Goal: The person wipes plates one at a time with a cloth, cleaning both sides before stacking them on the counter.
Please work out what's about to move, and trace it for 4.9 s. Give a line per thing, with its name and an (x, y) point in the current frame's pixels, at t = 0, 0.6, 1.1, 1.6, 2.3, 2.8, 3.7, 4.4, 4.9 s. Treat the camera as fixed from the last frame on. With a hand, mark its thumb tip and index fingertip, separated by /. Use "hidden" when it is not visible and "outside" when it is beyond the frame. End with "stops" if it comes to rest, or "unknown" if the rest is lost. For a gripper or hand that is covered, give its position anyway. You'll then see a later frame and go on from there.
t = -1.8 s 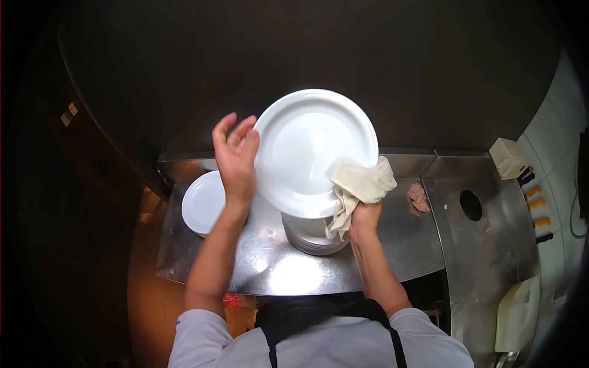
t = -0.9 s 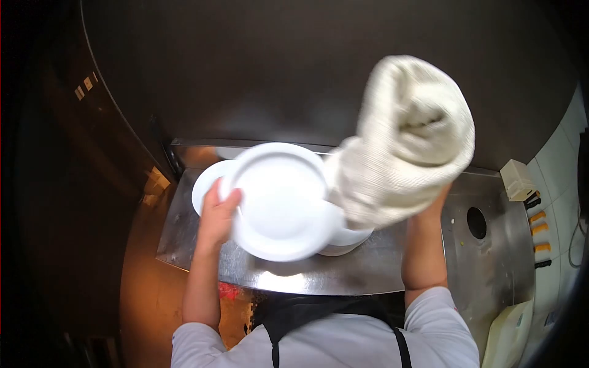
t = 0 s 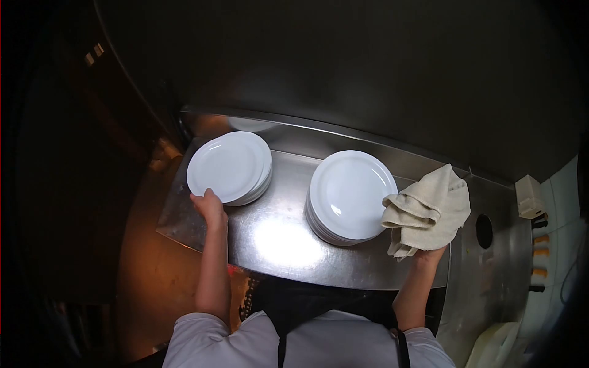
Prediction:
cream wiping cloth: (429, 212) (337, 174) (370, 164) (367, 226) (345, 192) (356, 216) (382, 189) (453, 169) (431, 152)
round white plate: (353, 194) (353, 194) (353, 194) (353, 194) (353, 194) (353, 194) (353, 194) (394, 206) (380, 235)
left hand: (209, 191)/(198, 187) (360, 243)/(317, 198) (358, 241)/(308, 192) (357, 238)/(307, 193) (355, 240)/(310, 195) (355, 236)/(309, 194) (325, 184)/(315, 176) (373, 172)/(365, 163) (369, 188)/(363, 183)
right hand: (443, 215)/(439, 201) (336, 191)/(345, 161) (370, 183)/(385, 154) (377, 235)/(379, 213) (329, 220)/(344, 176) (360, 244)/(367, 212) (377, 202)/(392, 180) (436, 189)/(429, 179) (422, 188)/(418, 173)

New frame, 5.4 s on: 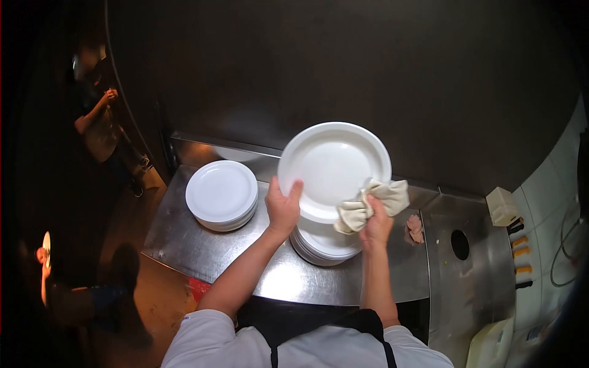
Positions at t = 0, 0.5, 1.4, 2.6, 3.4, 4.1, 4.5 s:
cream wiping cloth: (370, 204) (359, 209) (323, 215) (358, 231) (288, 258) (272, 253) (344, 222)
round white plate: (334, 172) (331, 165) (270, 215) (299, 190) (265, 166) (209, 199) (223, 195)
left hand: (298, 180)/(291, 174) (297, 180)/(298, 175) (297, 200)/(314, 210) (282, 178)/(286, 178) (243, 184)/(245, 177) (200, 217)/(191, 208) (215, 210)/(195, 207)
right hand: (371, 196)/(375, 188) (357, 200)/(363, 189) (309, 240)/(305, 225) (335, 240)/(340, 229) (282, 256)/(287, 243) (262, 258)/(265, 245) (353, 225)/(356, 216)

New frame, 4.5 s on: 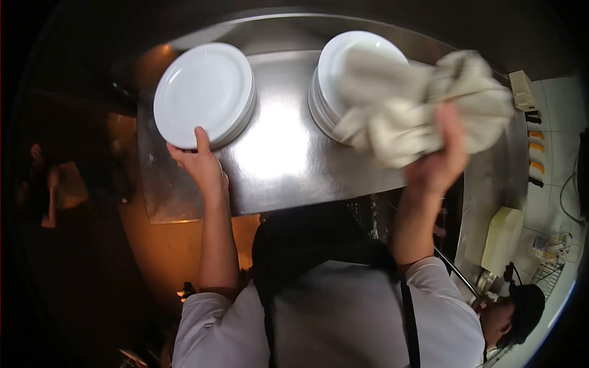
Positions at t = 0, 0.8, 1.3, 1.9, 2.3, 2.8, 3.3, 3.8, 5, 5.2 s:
cream wiping cloth: (423, 109) (481, 161) (412, 324) outside outside outside (246, 334) (254, 329) (309, 330) (346, 322)
round white plate: (202, 95) (254, 117) (254, 117) (254, 117) (254, 117) (254, 117) (254, 117) (134, 299) (183, 326) (193, 334)
round white plate: (363, 74) (363, 74) (363, 74) (363, 74) (363, 74) (363, 74) (363, 74) (283, 213) (266, 281) (285, 279)
stack of white plates: (206, 98) (206, 98) (206, 98) (206, 98) (206, 98) (206, 98) (206, 98) (143, 275) (188, 328) (198, 335)
tall stack of white plates: (354, 86) (354, 86) (354, 86) (354, 86) (354, 86) (354, 86) (354, 86) (283, 210) (266, 281) (285, 282)
left hand: (198, 129)/(172, 137) (184, 262)/(187, 253) (173, 299)/(176, 293) (214, 338)/(217, 337) (219, 353)/(221, 350) (217, 351)/(210, 342) (140, 356)/(121, 345) (141, 317)/(133, 301) (187, 345)/(171, 325) (198, 350)/(179, 331)
right hand: (444, 117)/(440, 99) (523, 192)/(522, 153) (432, 366)/(450, 340) outside outside outside (236, 336)/(256, 333) (240, 334)/(262, 326) (295, 342)/(313, 333) (314, 340)/(343, 319)

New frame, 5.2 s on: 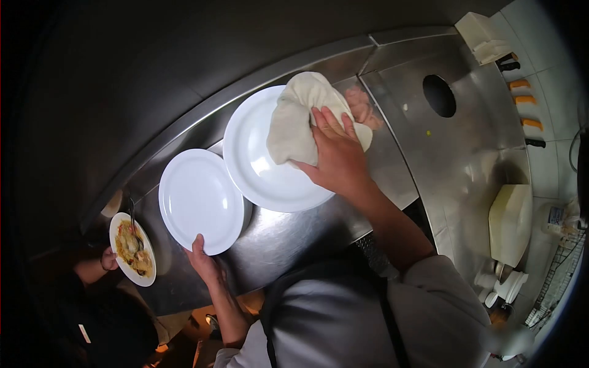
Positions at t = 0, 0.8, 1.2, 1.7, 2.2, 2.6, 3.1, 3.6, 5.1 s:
cream wiping cloth: (310, 118) (302, 132) (302, 132) (293, 145) (323, 121) (308, 166) (285, 178) (328, 123) (382, 129)
round white plate: (201, 201) (179, 216) stops
round white plate: (282, 148) (274, 155) (274, 155) (274, 155) (274, 155) (274, 155) (274, 155) (277, 146) (209, 126)
stack of white plates: (205, 203) (186, 216) stops
small pink rag: (363, 108) (351, 108) (371, 74) (378, 83) stops
left hand: (198, 236)/(187, 227) (298, 282)/(236, 250) (287, 296)/(233, 268) (282, 235)/(273, 222) (272, 239)/(269, 230) (237, 270)/(236, 260) (193, 193)/(192, 177) (229, 136)/(195, 147) (107, 310)/(111, 225)
right hand: (296, 160)/(310, 121) (365, 129)/(362, 119) (382, 83)/(382, 72) (284, 212)/(261, 173) (306, 177)/(303, 120) (308, 230)/(283, 184) (287, 247)/(261, 206) (321, 135)/(328, 92) (467, 110)/(426, 65)

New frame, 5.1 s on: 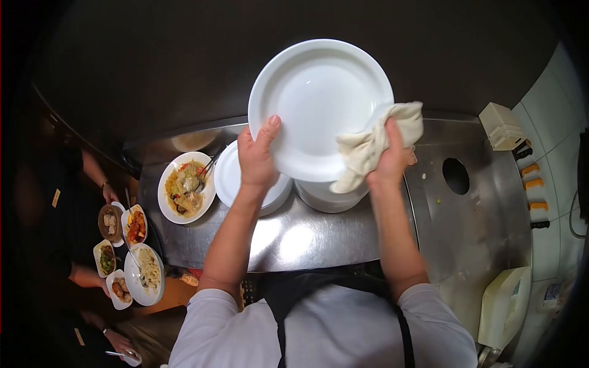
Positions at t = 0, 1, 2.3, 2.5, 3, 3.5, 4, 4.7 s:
cream wiping cloth: (375, 144) (363, 142) (373, 161) (389, 169) (401, 164) (399, 156) (420, 167) (440, 142)
round white plate: (321, 110) (238, 175) (280, 167) (296, 165) (303, 159) stops
round white plate: (329, 189) (329, 189) (354, 165) (370, 172) (383, 182) stops
stack of white plates: (249, 182) (249, 182) (280, 173) (296, 171) stops
tall stack of white plates: (329, 194) (329, 194) (353, 172) (369, 178) (375, 191) stops
left hand: (276, 119)/(283, 113) (224, 193)/(216, 189) (265, 187)/(247, 178) (280, 187)/(261, 174) (338, 211)/(321, 177) (356, 190)/(353, 183) (364, 157)/(356, 152) (370, 148)/(360, 138)
right hand: (388, 120)/(385, 112) (371, 132)/(377, 119) (358, 175)/(374, 159) (373, 181)/(391, 166) (380, 170)/(398, 154) (379, 166)/(389, 142) (408, 188)/(420, 167) (438, 146)/(449, 133)

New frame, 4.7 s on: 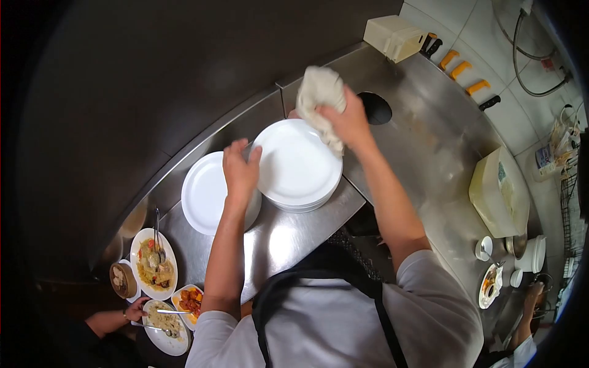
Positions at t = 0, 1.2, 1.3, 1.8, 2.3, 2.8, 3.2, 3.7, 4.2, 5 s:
cream wiping cloth: (321, 101) (264, 167) (291, 181) (312, 118) (360, 101) (329, 64) (309, 141) (291, 138) (225, 211) (231, 194)
round white plate: (296, 162) (296, 162) (296, 162) (284, 160) (279, 151) (290, 173) (236, 112) (223, 108) (183, 171) (201, 199)
left hand: (258, 148)/(245, 143) (240, 164)/(239, 163) (241, 164)/(240, 161) (246, 144)/(236, 145) (232, 135)/(237, 132) (235, 147)/(239, 145) (187, 135)/(190, 135) (181, 145)/(187, 136) (202, 158)/(216, 164) (194, 158)/(209, 163)
right hand: (321, 107)/(326, 87) (263, 196)/(259, 168) (299, 203)/(290, 178) (316, 133)/(322, 109) (340, 137)/(316, 121) (323, 115)/(306, 99) (285, 151)/(285, 125) (258, 146)/(274, 118) (224, 259)/(211, 216) (222, 221)/(219, 193)

